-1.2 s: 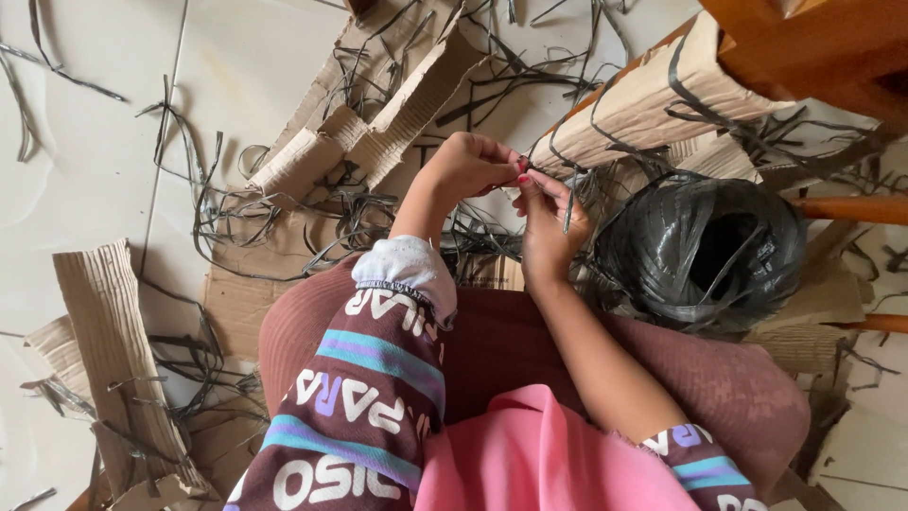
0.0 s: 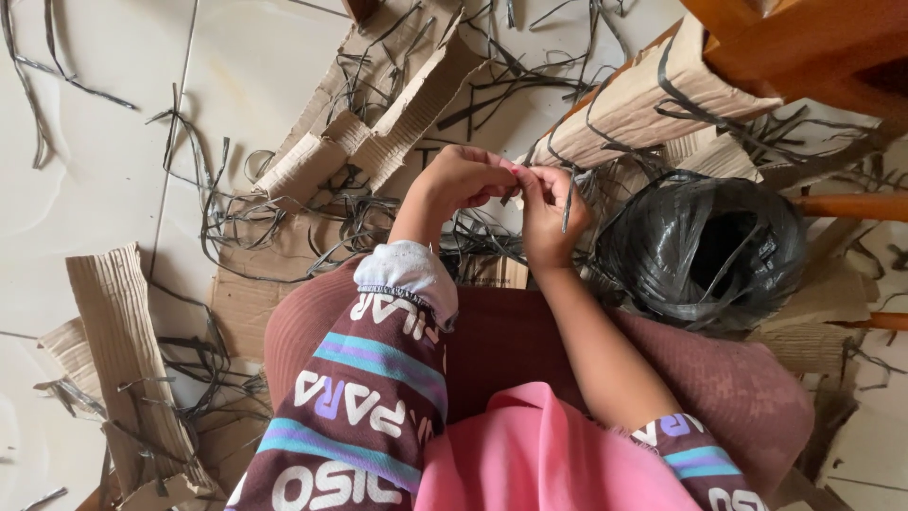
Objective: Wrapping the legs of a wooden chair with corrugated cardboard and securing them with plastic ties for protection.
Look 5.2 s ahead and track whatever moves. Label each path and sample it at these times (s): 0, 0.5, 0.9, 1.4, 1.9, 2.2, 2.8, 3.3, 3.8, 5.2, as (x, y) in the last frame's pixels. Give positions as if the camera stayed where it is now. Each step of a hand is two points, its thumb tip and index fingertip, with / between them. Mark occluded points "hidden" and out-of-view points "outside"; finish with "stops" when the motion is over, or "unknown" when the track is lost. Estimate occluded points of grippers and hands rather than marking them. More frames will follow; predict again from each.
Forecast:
black plastic tie with knot: (524, 166) (522, 166) (524, 166) (522, 168) (523, 170) (526, 168) (527, 168) (534, 171) (533, 170) (548, 157)
left hand: (512, 181)/(512, 175) (515, 177)/(512, 172) (518, 176)/(515, 173) (514, 178)/(512, 175) (512, 177)/(511, 171) (518, 175)/(515, 173) (521, 172)/(515, 170) (532, 173)/(521, 150) (520, 142)/(514, 135) (533, 334)/(566, 296)
right hand: (522, 162)/(528, 172) (521, 166)/(528, 173) (524, 166)/(521, 172) (525, 171)/(526, 172) (516, 183)/(519, 177) (526, 175)/(519, 187) (535, 180)/(535, 178) (544, 190)/(548, 189) (550, 199)/(548, 199) (544, 221)/(542, 222)

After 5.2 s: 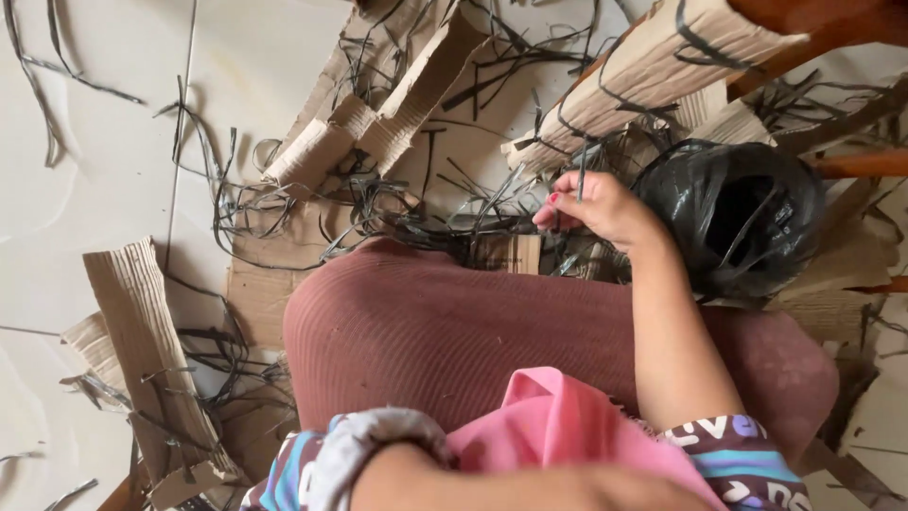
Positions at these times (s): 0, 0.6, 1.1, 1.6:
dark grey plastic tie strip: (582, 175) (602, 200) (587, 159) (633, 119)
left hand: (543, 298)/(574, 259) (592, 211)/(632, 171) (502, 151)/(510, 167) (493, 167)/(493, 156)
right hand: (549, 198)/(546, 199) (627, 190)/(604, 199) (676, 186)/(655, 176) (771, 132)/(780, 125)

